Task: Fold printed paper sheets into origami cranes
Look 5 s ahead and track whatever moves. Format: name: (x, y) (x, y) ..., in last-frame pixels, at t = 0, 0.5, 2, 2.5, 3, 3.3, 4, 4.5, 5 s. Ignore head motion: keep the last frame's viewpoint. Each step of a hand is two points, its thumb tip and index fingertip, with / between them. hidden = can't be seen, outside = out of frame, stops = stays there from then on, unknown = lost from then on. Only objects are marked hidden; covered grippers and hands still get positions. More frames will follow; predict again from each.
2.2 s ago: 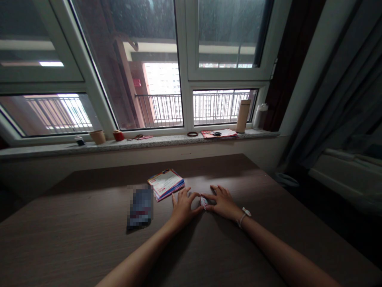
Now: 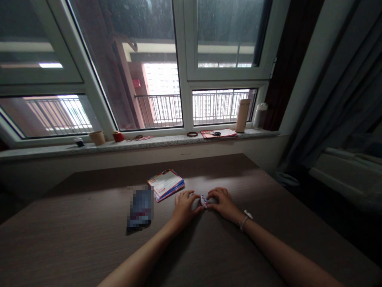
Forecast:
left hand: (201, 208)/(200, 198) (201, 209)/(201, 199) (201, 208)/(202, 199) (202, 205)/(202, 202) (202, 205)/(203, 202) (201, 205)/(203, 203) (200, 207)/(202, 203) (200, 208)/(203, 207) (201, 208)/(203, 206)
right hand: (207, 206)/(207, 200) (207, 206)/(207, 200) (208, 204)/(207, 199) (207, 204)/(207, 199) (207, 204)/(207, 201) (207, 204)/(207, 202) stops

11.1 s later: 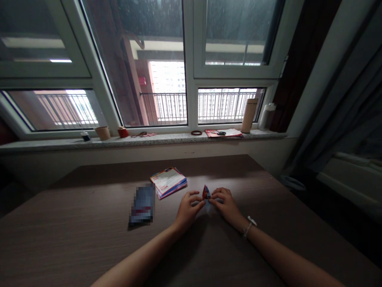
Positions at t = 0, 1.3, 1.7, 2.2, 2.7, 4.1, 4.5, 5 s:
left hand: (204, 202)/(204, 203) (205, 203)/(204, 203) (204, 202)/(204, 199) (202, 200)/(202, 196) (200, 199)/(198, 188) (203, 206)/(204, 198) (204, 206)/(204, 198) (203, 207)/(204, 201)

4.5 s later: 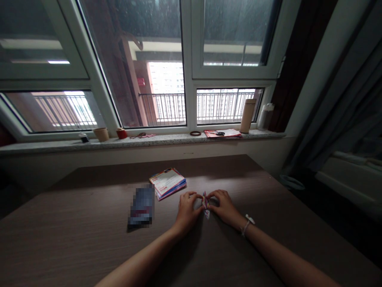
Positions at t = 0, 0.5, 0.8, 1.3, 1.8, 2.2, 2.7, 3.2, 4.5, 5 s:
left hand: (203, 207)/(203, 199) (202, 207)/(204, 202) (202, 207)/(204, 204) (202, 208)/(204, 207) stops
right hand: (209, 205)/(207, 199) (208, 205)/(207, 200) (208, 205)/(208, 204) (211, 204)/(206, 208) (211, 205)/(205, 209) (210, 208)/(207, 210) (208, 208)/(205, 206) (208, 207)/(206, 206) (208, 208)/(207, 209) (208, 209)/(207, 205)

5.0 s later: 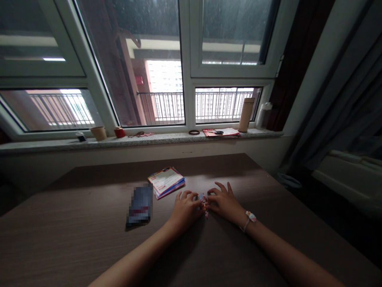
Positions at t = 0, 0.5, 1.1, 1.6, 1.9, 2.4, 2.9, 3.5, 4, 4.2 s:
right hand: (206, 207)/(205, 204) (206, 207)/(208, 203) (207, 208)/(208, 206) (207, 208)/(209, 207) (207, 206)/(208, 195) (206, 203)/(205, 193) (204, 203)/(204, 200) (205, 203)/(205, 204) (208, 204)/(208, 205) (207, 203)/(208, 206)

